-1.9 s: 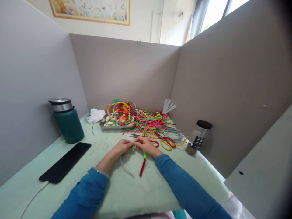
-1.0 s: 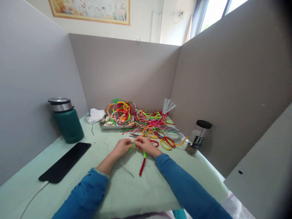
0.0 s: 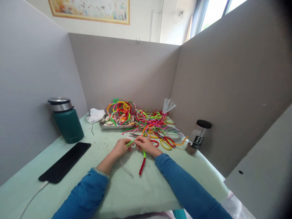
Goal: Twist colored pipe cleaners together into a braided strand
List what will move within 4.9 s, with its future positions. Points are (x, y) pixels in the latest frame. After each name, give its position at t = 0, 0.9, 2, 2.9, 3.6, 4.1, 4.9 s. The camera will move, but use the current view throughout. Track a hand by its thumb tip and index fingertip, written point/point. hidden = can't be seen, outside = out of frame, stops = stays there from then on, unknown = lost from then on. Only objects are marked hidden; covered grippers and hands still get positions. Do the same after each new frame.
left hand: (135, 142)/(132, 149) (135, 142)/(133, 146) (133, 137)/(131, 144) (134, 140)/(134, 140) (135, 143)/(134, 143) (134, 143)/(134, 144) (134, 144)/(132, 148)

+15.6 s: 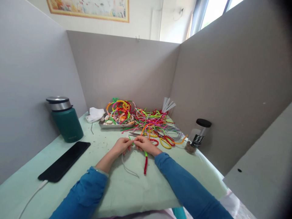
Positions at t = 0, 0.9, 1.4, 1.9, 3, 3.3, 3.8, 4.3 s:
left hand: (134, 140)/(131, 147) (133, 138)/(132, 143) (135, 141)/(133, 141) (135, 141)/(133, 142) (134, 143)/(133, 146) (134, 143)/(133, 144) stops

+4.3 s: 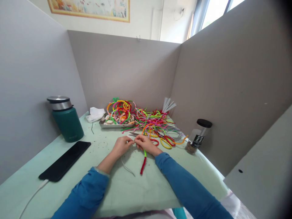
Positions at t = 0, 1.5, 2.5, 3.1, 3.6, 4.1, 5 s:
left hand: (134, 142)/(134, 143) (135, 141)/(131, 147) (135, 145)/(134, 147) (135, 142)/(132, 149) stops

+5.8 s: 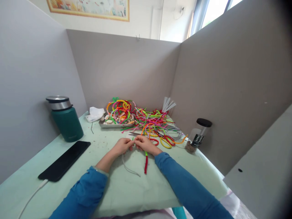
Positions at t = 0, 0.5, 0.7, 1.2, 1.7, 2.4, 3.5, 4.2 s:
left hand: (135, 141)/(132, 148) (136, 141)/(132, 149) (136, 142)/(132, 149) (135, 140)/(132, 148) (135, 140)/(132, 147) (134, 140)/(133, 141) (132, 142)/(134, 142) (133, 142)/(133, 144)

